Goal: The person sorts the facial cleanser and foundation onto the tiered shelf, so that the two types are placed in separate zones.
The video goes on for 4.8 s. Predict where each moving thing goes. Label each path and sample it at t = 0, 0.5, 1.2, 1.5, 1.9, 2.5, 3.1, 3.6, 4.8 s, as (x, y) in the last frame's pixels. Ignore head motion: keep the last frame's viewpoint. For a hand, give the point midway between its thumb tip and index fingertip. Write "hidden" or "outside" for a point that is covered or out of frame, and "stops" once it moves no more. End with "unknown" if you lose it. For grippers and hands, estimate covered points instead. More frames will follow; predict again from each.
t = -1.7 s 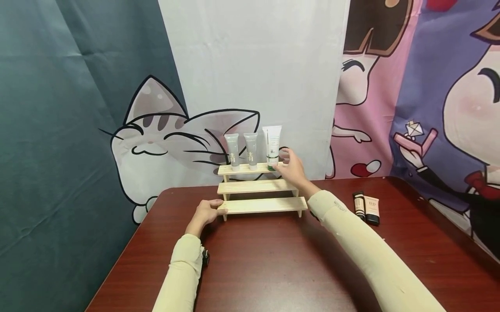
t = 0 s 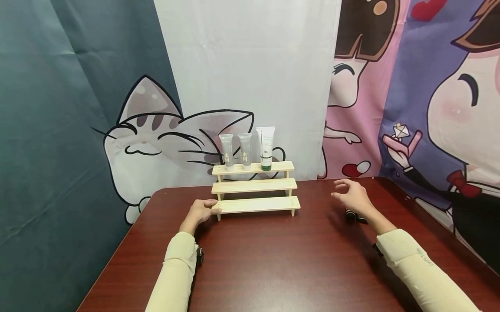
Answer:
slim black and beige foundation tube: (351, 216) (351, 216) (350, 206) (346, 206) (343, 204) (336, 201) (320, 194) (309, 189) (274, 182)
right hand: (334, 189) (346, 197) (347, 202) (345, 204) (340, 203) (332, 201) (317, 194) (307, 191) (275, 185)

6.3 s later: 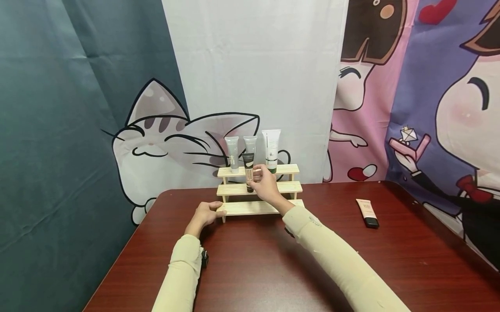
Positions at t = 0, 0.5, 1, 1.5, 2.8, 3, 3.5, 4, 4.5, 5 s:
peach BB cream tube with black cap: (368, 213) (368, 213) (368, 213) (368, 213) (368, 213) (368, 213) (366, 211) (365, 210) (361, 210) (348, 206)
right hand: (249, 176) (248, 177) (250, 181) (267, 186) (343, 196) (354, 200) (369, 209) (366, 212) (360, 209) (346, 205)

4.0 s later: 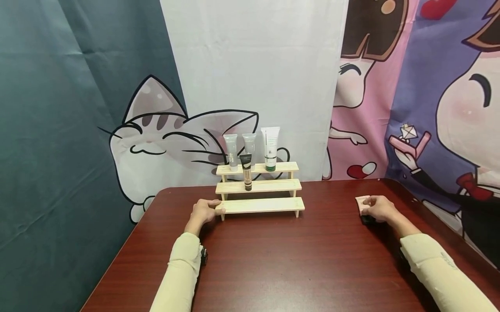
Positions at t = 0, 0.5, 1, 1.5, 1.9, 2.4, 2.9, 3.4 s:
peach BB cream tube with black cap: (365, 209) (361, 209) (348, 205) (335, 194) (326, 187) (304, 185) (282, 176) (271, 174)
right hand: (365, 210) (359, 208) (345, 204) (333, 193) (324, 186) (303, 183) (281, 175) (271, 172)

